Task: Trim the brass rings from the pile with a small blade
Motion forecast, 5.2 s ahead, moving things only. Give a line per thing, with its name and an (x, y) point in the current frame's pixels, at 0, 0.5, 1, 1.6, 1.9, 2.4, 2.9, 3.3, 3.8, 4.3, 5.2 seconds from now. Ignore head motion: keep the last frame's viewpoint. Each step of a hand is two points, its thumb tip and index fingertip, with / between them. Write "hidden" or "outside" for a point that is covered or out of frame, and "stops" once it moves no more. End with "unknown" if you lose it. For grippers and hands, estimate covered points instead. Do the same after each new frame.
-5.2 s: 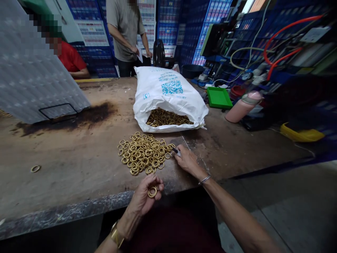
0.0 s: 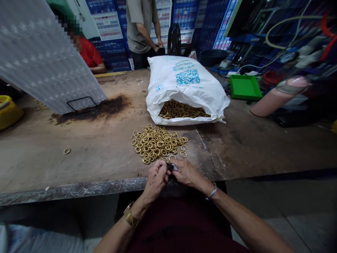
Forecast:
small trimming blade: (173, 167) (172, 168) (179, 157) (174, 157) stops
handful of brass rings: hidden hidden (156, 182) (157, 181) (158, 179) (160, 168) hidden hidden hidden hidden hidden
left hand: (167, 163)/(166, 168) (167, 163)/(167, 169) (160, 167)/(162, 174) (160, 169)/(160, 171) (164, 168)/(164, 168) (168, 163)/(169, 164) (167, 164)/(166, 167) (167, 164)/(167, 170) (162, 168)/(165, 163) (165, 172)/(169, 168) (165, 168)/(166, 170)
right hand: (174, 170)/(172, 171) (174, 171)/(171, 172) (176, 158)/(175, 158) (175, 159)/(175, 156) (176, 160)/(173, 158) (168, 161)/(173, 164) (167, 158)/(170, 163) stops

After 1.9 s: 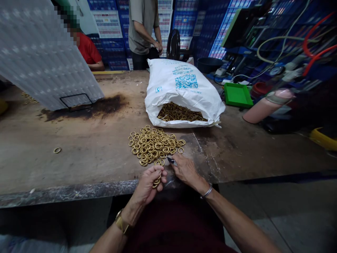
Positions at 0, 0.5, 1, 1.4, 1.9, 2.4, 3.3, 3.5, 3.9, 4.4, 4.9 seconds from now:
small trimming blade: (172, 161) (175, 159) (174, 158) (173, 160) (173, 159) (172, 158) (174, 160) (173, 162) (175, 161) (168, 170) (179, 159)
handful of brass rings: (156, 181) (158, 170) hidden hidden hidden hidden hidden hidden hidden hidden (161, 190)
brass ring: hidden (167, 164) (165, 165) (165, 166) (164, 168) (167, 170) (165, 169) (164, 170) (164, 166) (162, 169) (168, 175)
left hand: (162, 170)/(162, 170) (166, 166)/(167, 166) (165, 167)/(164, 169) (165, 166)/(165, 172) (161, 171)/(163, 165) (163, 174)/(167, 170) (164, 170)/(164, 172) (165, 169)/(164, 172) (163, 168)/(162, 172) (161, 166)/(161, 172) (164, 171)/(165, 178)
right hand: (173, 163)/(170, 161) (167, 163)/(171, 166) (166, 160)/(168, 165) (165, 162)/(167, 166) (165, 162)/(170, 165) (163, 163)/(168, 167) (165, 161)/(167, 166) (164, 163)/(166, 166) (167, 162)/(168, 166) (168, 172)/(166, 175) (178, 160)/(175, 160)

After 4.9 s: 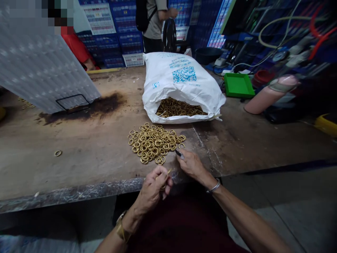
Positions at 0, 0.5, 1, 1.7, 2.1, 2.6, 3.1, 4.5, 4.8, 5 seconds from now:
small trimming blade: (180, 155) (182, 151) (169, 160) (172, 156) (175, 155) (169, 167) (181, 152) (186, 146) (194, 146) (192, 145)
handful of brass rings: (163, 188) (157, 178) (156, 176) (153, 170) (153, 170) (154, 170) (157, 177) hidden hidden hidden
brass ring: (175, 155) (168, 159) (161, 163) (162, 163) (163, 163) (163, 167) hidden hidden hidden hidden
left hand: (164, 169)/(166, 175) (161, 167)/(162, 166) (160, 162)/(160, 165) (162, 163)/(163, 166) (162, 164)/(163, 167) (164, 165)/(162, 171) (161, 168)/(162, 172) (157, 178)/(160, 180) unknown
right hand: (179, 156)/(176, 157) (180, 154)/(181, 151) (164, 161)/(163, 161) (164, 157)/(166, 161) (167, 158)/(168, 161) (169, 169)/(170, 172) (179, 152)/(178, 152) (184, 149)/(184, 148) (187, 145)/(187, 147) (184, 145)/(184, 147)

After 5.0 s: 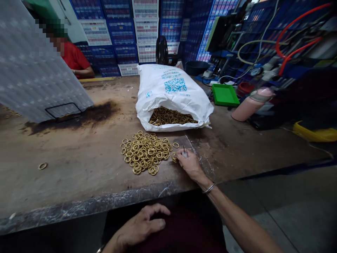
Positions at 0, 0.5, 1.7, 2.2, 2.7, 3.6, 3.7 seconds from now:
small trimming blade: (185, 153) (174, 156) (168, 161) (169, 164) (163, 171) (169, 163) (168, 163)
brass ring: (175, 158) (165, 164) (159, 167) (159, 168) (158, 170) hidden hidden
left hand: (165, 221)/(169, 215) (165, 166)/(164, 167) (162, 168)/(161, 172) (158, 168)/(159, 172) (159, 169)/(158, 174) (158, 168)/(155, 170) (158, 168)/(155, 169)
right hand: (176, 154)/(177, 155) (166, 159)/(167, 161) (160, 162)/(162, 166) (163, 165)/(163, 168) (164, 174)/(164, 177) (158, 166)/(161, 169) (158, 166)/(161, 169)

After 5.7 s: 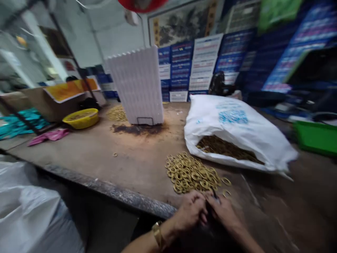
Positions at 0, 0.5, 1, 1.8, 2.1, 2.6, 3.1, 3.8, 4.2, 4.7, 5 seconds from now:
small trimming blade: (216, 197) (217, 194) (209, 203) (204, 203) (210, 197) (230, 194) (222, 195) (212, 195) (213, 196) (214, 197) (216, 197)
brass ring: (227, 195) (227, 195) (227, 195) (227, 195) (227, 195) (219, 195) (209, 196) (202, 200) stops
left hand: (207, 200)/(205, 205) (204, 198)/(204, 202) (203, 196)/(200, 199) (204, 198)/(200, 200) (206, 201)/(203, 203) (204, 200)/(200, 201) (203, 197)/(198, 199) (203, 196)/(201, 204) stops
right hand: (205, 194)/(206, 202) (206, 192)/(207, 199) (208, 205)/(205, 207) (207, 208)/(205, 209) (213, 201)/(208, 200) (226, 197)/(227, 189) (212, 195)/(215, 196) (203, 195)/(205, 199) (204, 194)/(205, 200) (204, 195)/(204, 200) (207, 197)/(206, 201)

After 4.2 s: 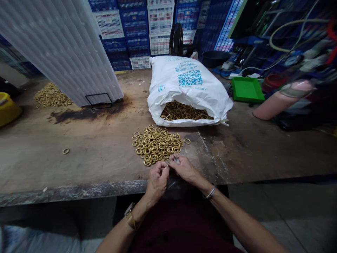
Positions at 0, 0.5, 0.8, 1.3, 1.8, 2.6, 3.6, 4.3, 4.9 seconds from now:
small trimming blade: (176, 159) (177, 159) (179, 158) (172, 168) (171, 161) (179, 152) (175, 157) (175, 157) (168, 167)
handful of brass rings: hidden hidden hidden hidden (147, 174) (154, 175) (157, 169) (158, 179) hidden
brass ring: hidden hidden hidden hidden hidden (173, 152) (166, 162) (165, 166) (162, 166)
left hand: (170, 166)/(169, 171) (169, 166)/(169, 171) (167, 165)/(168, 170) (167, 166)/(166, 173) (148, 160)/(149, 165) (157, 164)/(156, 166) (167, 165)/(167, 167) (163, 164)/(164, 169) (162, 164)/(163, 169)
right hand: (168, 160)/(171, 164) (169, 161)/(170, 164) (172, 161)/(171, 164) (173, 171)/(171, 173) (168, 164)/(169, 161) (173, 153)/(174, 153) (166, 159)/(170, 163) (166, 160)/(169, 164) (169, 170)/(168, 171)

